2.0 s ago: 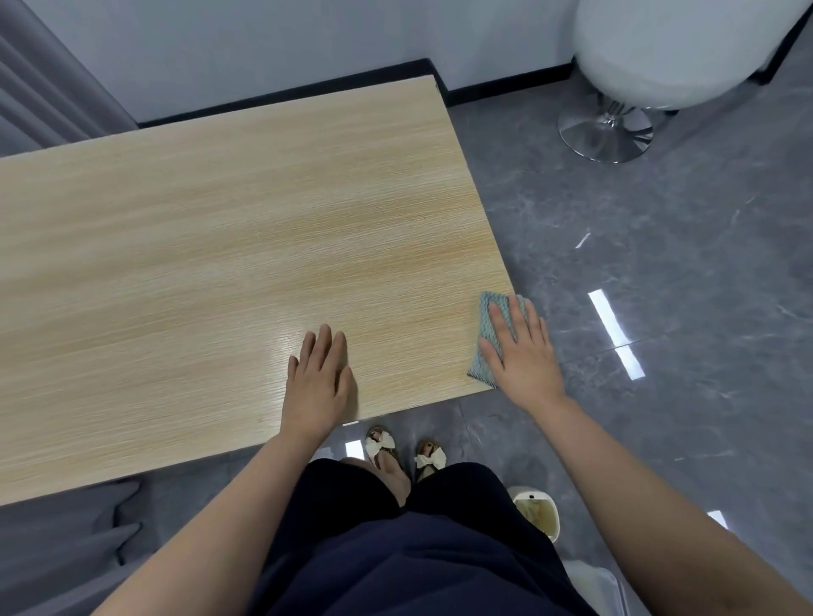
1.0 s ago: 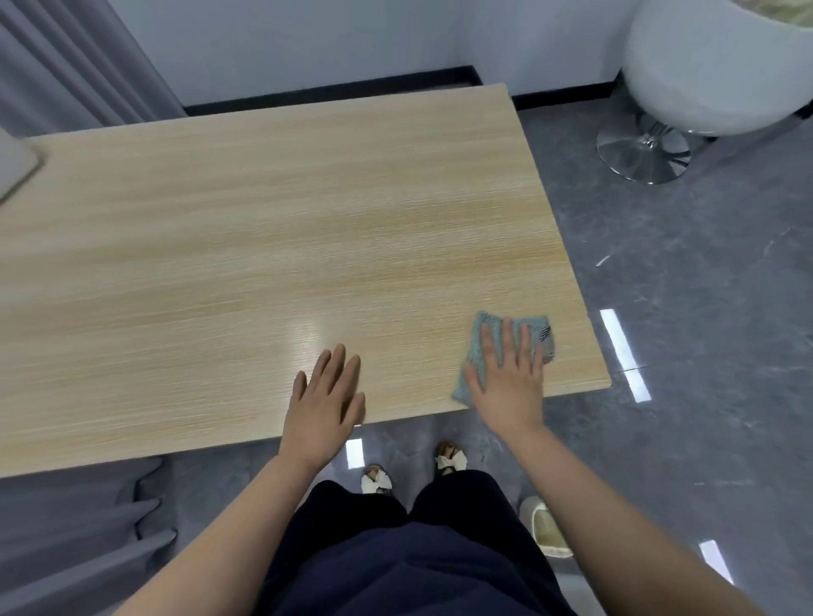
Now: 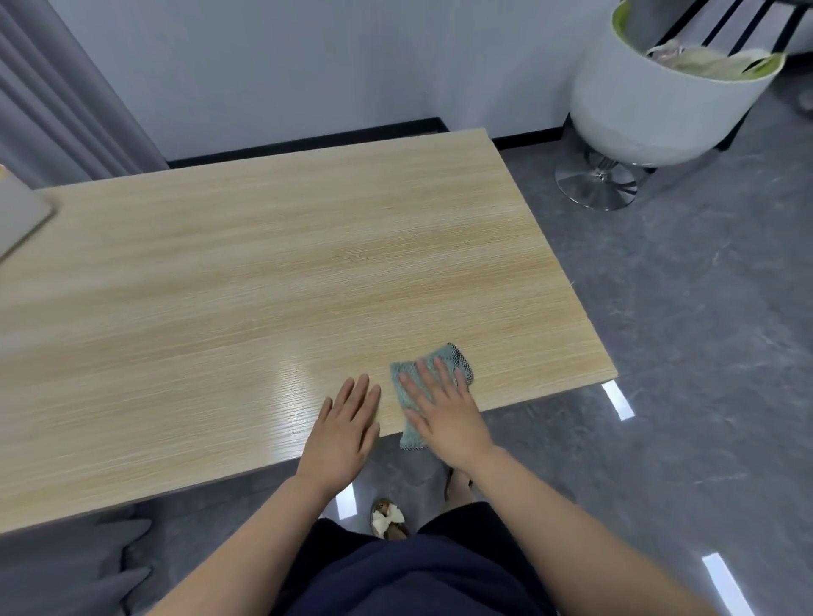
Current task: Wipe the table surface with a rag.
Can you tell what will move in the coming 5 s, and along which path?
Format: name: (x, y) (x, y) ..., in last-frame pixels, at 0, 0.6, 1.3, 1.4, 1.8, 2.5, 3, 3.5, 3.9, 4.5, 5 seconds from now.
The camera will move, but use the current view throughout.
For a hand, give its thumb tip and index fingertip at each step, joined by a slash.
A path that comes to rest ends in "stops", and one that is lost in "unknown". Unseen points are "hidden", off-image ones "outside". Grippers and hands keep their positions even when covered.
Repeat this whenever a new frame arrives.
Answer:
blue-green cleaning rag: (429, 391) (439, 382) (461, 327) (426, 339) (500, 301) (490, 292) (484, 284) (427, 267) (441, 240) (424, 219) (450, 193)
left hand: (375, 424)/(372, 380) (373, 424)/(375, 398) (374, 354)/(368, 326) (374, 355)/(367, 328) (373, 355)/(368, 325) (369, 370)/(367, 348) (369, 366)/(368, 342) (373, 286)/(368, 272) (369, 245)/(363, 223) (365, 232)/(357, 210) (360, 210)/(351, 194)
right hand: (411, 405)/(411, 384) (417, 391)/(421, 367) (435, 328)/(439, 302) (407, 352)/(397, 321) (476, 298)/(484, 272) (466, 290)/(475, 264) (458, 284)/(463, 258) (411, 275)/(404, 251) (416, 244)/(423, 221) (401, 222)/(408, 200) (424, 194)/(435, 172)

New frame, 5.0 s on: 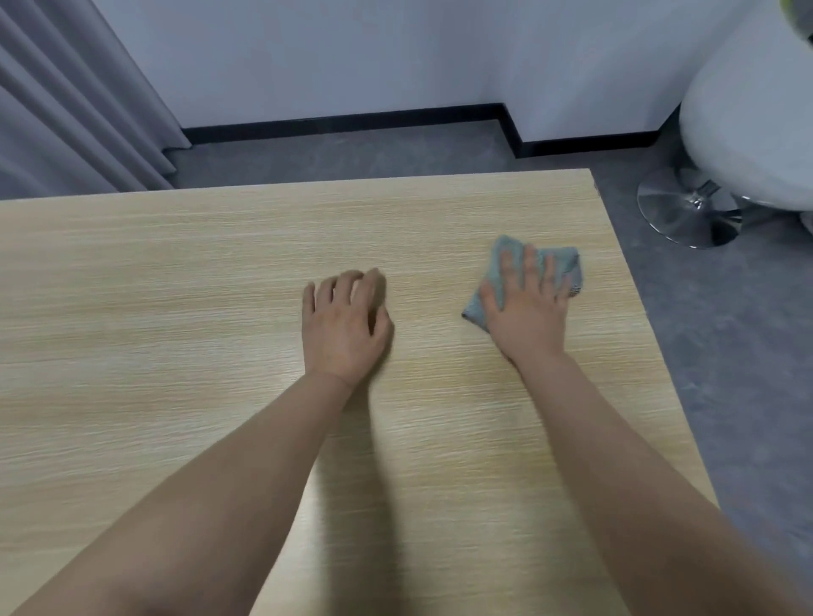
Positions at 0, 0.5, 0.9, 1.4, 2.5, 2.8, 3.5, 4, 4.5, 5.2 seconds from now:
blue-green cleaning rag: (526, 286) (520, 235) (443, 221) (441, 201) (529, 213) (430, 219) (436, 215) (303, 208) (397, 206) (358, 228)
left hand: (380, 305)/(371, 272) (384, 278)/(374, 240) (386, 278)/(376, 240) (387, 277)/(376, 240) (387, 277)/(376, 241) (386, 278)/(376, 239) (254, 267)/(246, 231) (246, 267)/(245, 229) (250, 267)/(248, 229) (253, 267)/(247, 231)
right hand: (485, 282)/(506, 245) (483, 232)/(502, 201) (411, 229)/(416, 191) (406, 200)/(417, 166) (494, 207)/(515, 181) (394, 220)/(403, 187) (393, 212)/(425, 183) (261, 211)/(273, 178) (361, 199)/(385, 172) (323, 224)/(342, 192)

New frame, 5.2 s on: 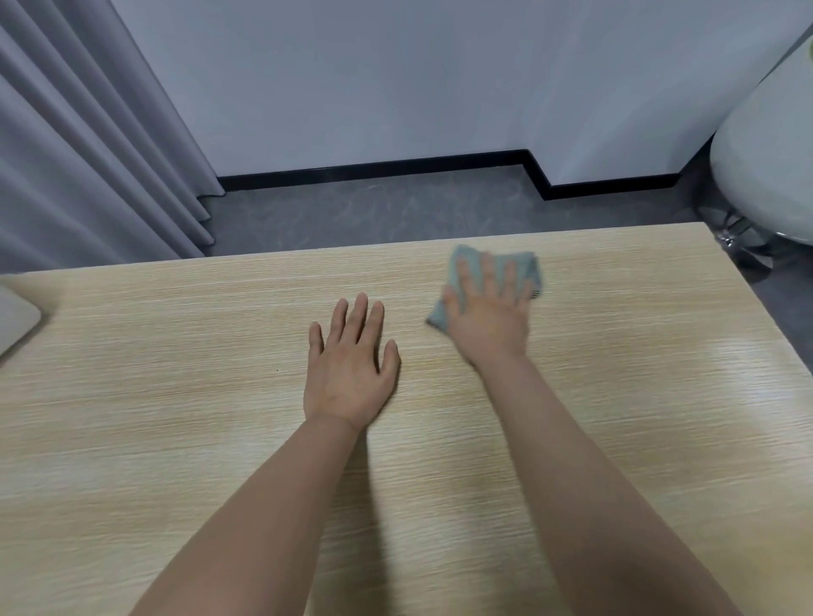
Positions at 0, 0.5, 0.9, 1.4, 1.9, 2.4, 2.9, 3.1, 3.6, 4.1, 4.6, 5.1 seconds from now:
blue-green cleaning rag: (488, 290) (571, 307) (460, 346) (450, 373) (535, 346) (562, 366) (494, 426) (589, 385) (497, 504) (470, 554) (614, 524) outside
left hand: (389, 336)/(375, 295) (388, 338)/(376, 297) (388, 338)/(375, 297) (388, 338)/(375, 298) (388, 338)/(375, 298) (389, 339)/(375, 299) (387, 340)/(377, 304) (385, 345)/(376, 309) (386, 468)/(377, 412) outside/(369, 540) outside/(358, 585) outside/(349, 615)
right hand: (452, 286)/(467, 252) (534, 300)/(553, 271) (426, 353)/(426, 308) (407, 382)/(416, 333) (490, 340)/(514, 301) (518, 362)/(538, 322) (455, 442)/(458, 385) (543, 383)/(562, 342) (459, 529)/(460, 450) (424, 588)/(422, 502) (567, 518)/(584, 461) outside/(539, 552)

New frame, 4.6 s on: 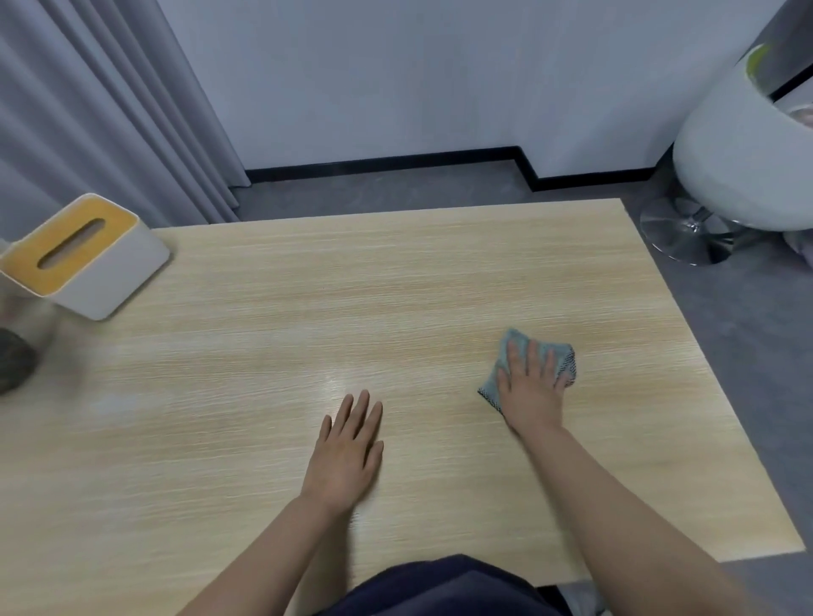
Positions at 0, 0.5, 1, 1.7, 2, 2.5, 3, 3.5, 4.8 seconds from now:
blue-green cleaning rag: (530, 372) (507, 413) (432, 431) (436, 491) (527, 464) (452, 521) (474, 528) (561, 530) (547, 548)
left hand: (380, 439)/(377, 396) (373, 459)/(372, 408) (369, 478)/(369, 423) (369, 518)/(361, 472) (369, 562)/(362, 495) (352, 573)/(353, 528) (350, 573)/(352, 521) (350, 600)/(352, 529) (324, 603)/(326, 535)
right hand: (502, 369)/(515, 340) (485, 418)/(485, 389) (421, 448)/(406, 417) (435, 505)/(412, 477) (519, 474)/(499, 433) (449, 529)/(432, 491) (460, 549)/(449, 498) (543, 531)/(541, 490) (528, 548)/(525, 504)

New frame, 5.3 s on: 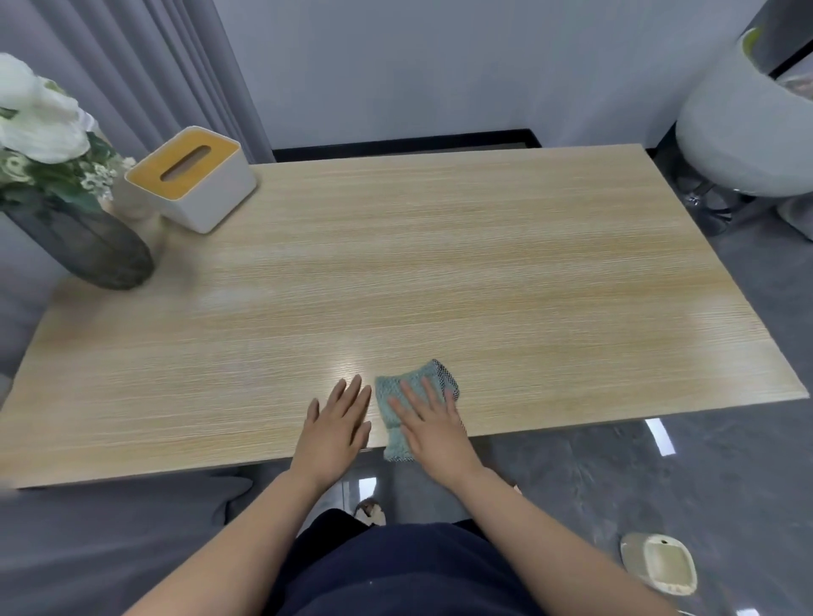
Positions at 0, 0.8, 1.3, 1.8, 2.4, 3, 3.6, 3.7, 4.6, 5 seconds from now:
blue-green cleaning rag: (415, 405) (434, 398) (403, 390) (510, 360) (524, 318) (466, 315) (438, 314) (475, 299) (469, 268) (448, 249)
left hand: (372, 417)/(367, 381) (360, 435)/(358, 416) (363, 420)/(367, 383) (363, 378)/(367, 345) (383, 338)/(383, 309) (384, 342)/(383, 312) (382, 344)/(380, 313) (382, 343)/(381, 312) (370, 305)/(369, 281) (367, 267)/(366, 245)
right hand: (408, 435)/(398, 414) (416, 409)/(417, 375) (384, 396)/(384, 366) (488, 358)/(502, 332) (507, 315)/(514, 293) (448, 319)/(445, 293) (423, 317)/(417, 296) (459, 299)/(459, 277) (452, 269)/(455, 248) (428, 252)/(430, 233)

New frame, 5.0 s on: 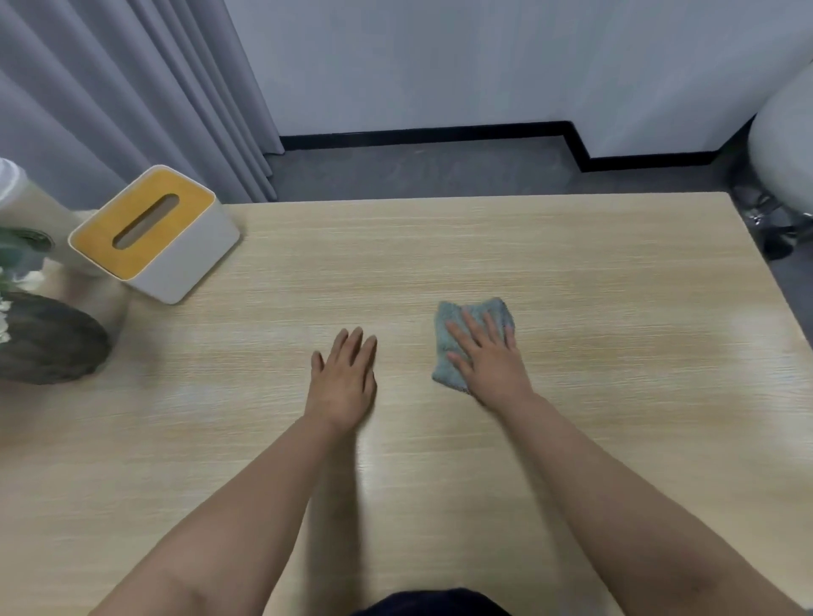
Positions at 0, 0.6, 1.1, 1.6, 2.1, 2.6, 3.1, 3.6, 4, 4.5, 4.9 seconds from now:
blue-green cleaning rag: (473, 344) (457, 305) (423, 284) (462, 233) (500, 215) (437, 222) (406, 235) (397, 237) (350, 230) (348, 224) (301, 241)
left hand: (369, 366)/(369, 331) (371, 288)/(365, 261) (374, 287)/(368, 260) (375, 287)/(369, 259) (375, 286)/(369, 258) (376, 286)/(370, 259) (375, 286)/(369, 259) (310, 282)/(305, 254) (286, 284)/(273, 255) stops
right hand: (447, 349)/(451, 317) (433, 317)/(436, 282) (400, 293)/(400, 265) (437, 235)/(454, 210) (473, 218)/(488, 197) (414, 224)/(420, 198) (382, 241)/(388, 214) (370, 240)/(387, 215) (319, 235)/(335, 207) (323, 228)/(330, 204) (282, 250)/(276, 227)

